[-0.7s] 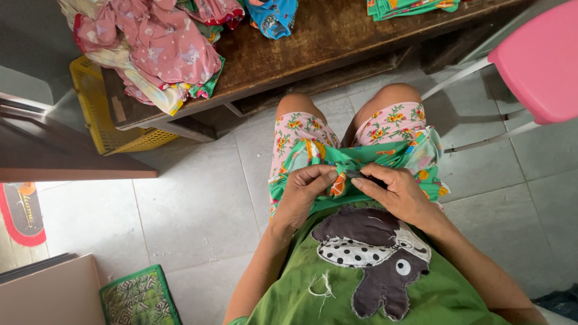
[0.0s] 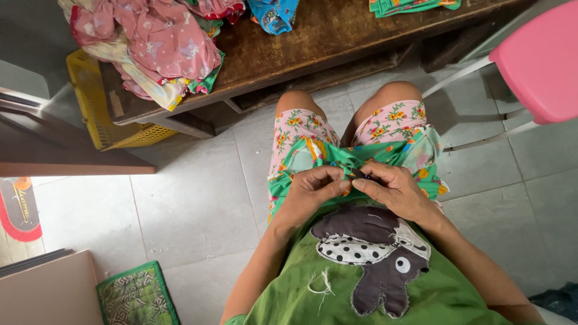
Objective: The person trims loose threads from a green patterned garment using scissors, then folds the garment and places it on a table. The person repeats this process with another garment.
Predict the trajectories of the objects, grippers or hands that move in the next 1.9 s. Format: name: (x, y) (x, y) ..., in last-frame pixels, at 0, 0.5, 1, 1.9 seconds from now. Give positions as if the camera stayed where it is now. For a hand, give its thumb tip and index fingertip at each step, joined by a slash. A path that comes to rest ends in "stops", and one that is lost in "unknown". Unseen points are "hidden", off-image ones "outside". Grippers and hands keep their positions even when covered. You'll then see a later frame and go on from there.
small dark scissors: (357, 174) (360, 170) (357, 174) (379, 174)
left hand: (349, 184)/(349, 179) (343, 182)/(344, 175) (345, 183)/(346, 174) (334, 170)/(338, 174)
right hand: (357, 182)/(358, 175) (369, 170)/(365, 183) (357, 181)/(359, 176) (363, 182)/(364, 172)

